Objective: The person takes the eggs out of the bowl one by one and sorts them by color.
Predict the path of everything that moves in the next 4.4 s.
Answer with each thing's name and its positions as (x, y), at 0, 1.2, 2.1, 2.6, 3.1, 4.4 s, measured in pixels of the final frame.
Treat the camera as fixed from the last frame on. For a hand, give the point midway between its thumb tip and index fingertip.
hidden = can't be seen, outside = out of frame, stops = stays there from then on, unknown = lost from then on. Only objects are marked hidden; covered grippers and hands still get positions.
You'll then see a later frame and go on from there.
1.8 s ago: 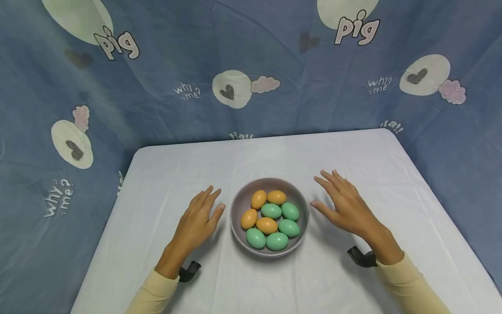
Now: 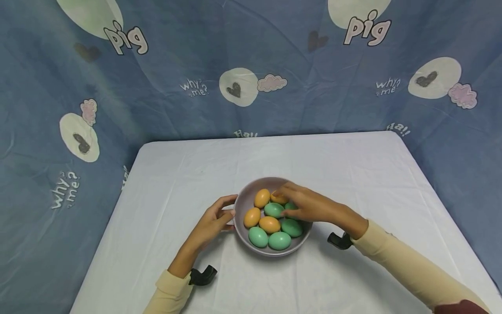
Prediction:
green egg: (274, 210) (273, 211) (274, 213) (275, 212) (279, 207) (344, 193)
right hand: (269, 205) (261, 215) (263, 218) (263, 215) (266, 210) (324, 195)

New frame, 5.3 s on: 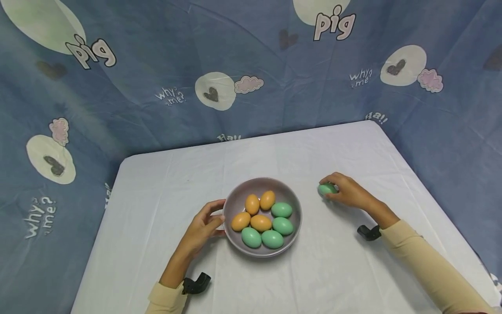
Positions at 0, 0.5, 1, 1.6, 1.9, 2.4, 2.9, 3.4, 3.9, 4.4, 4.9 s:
green egg: (327, 190) (325, 190) (322, 191) (303, 209) stops
right hand: (314, 190) (315, 190) (315, 189) (315, 183) (306, 182) (286, 189) (266, 205) (252, 220) (245, 232) (242, 238) (242, 242)

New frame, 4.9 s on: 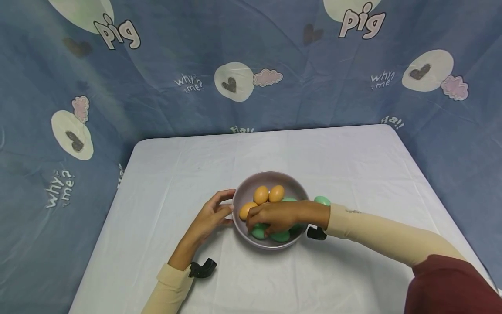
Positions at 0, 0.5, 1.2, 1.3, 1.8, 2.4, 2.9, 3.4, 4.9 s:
green egg: (259, 231) (260, 233) (263, 233) (264, 232) (284, 212) (333, 189) (345, 190) (341, 197) (339, 201)
right hand: (251, 234) (250, 239) (253, 236) (254, 234) (276, 214) (324, 191) (335, 192) (331, 197) (328, 187)

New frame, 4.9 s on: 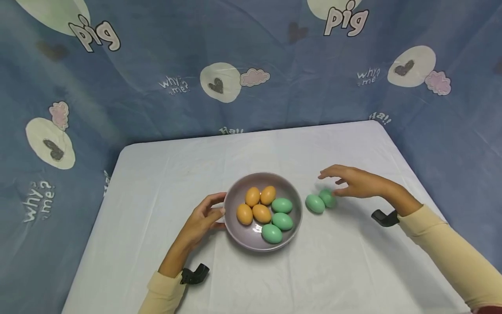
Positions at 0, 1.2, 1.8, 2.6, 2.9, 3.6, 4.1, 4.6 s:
green egg: (282, 205) (282, 205) (280, 206) (280, 209) (280, 209) (298, 192) (337, 188) (347, 189)
right hand: (317, 186) (273, 199) (269, 210) (270, 214) (271, 215) (285, 196) (323, 190) (333, 190)

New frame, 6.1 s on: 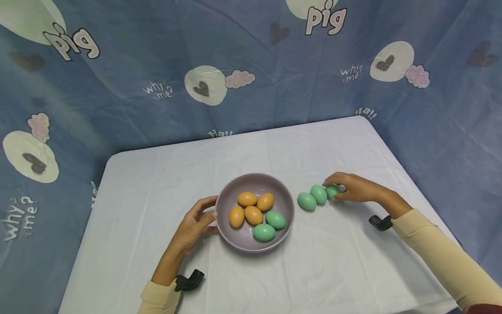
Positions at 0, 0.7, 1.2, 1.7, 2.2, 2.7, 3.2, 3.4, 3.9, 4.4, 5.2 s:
green egg: (264, 232) (264, 232) (264, 232) (264, 232) (264, 232) (264, 232) (261, 234) (262, 236) (262, 237) (264, 218) (330, 183)
right hand: (320, 192) (313, 186) (285, 192) (264, 204) (254, 215) (250, 232) (253, 239) (254, 241) (254, 242) (256, 224) (317, 186)

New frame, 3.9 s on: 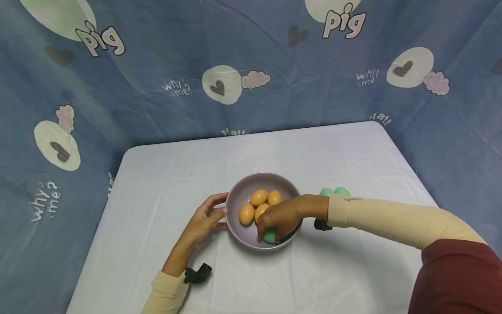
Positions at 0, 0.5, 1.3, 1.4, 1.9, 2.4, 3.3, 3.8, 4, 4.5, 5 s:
green egg: (271, 235) (276, 217) (343, 185) (349, 185) (361, 187) (359, 191) (359, 196) (359, 196) (359, 196) hidden hidden
right hand: (263, 241) (267, 222) (329, 188) (334, 186) (347, 187) (344, 191) (343, 184) (318, 185) (304, 191) (283, 203) (277, 214)

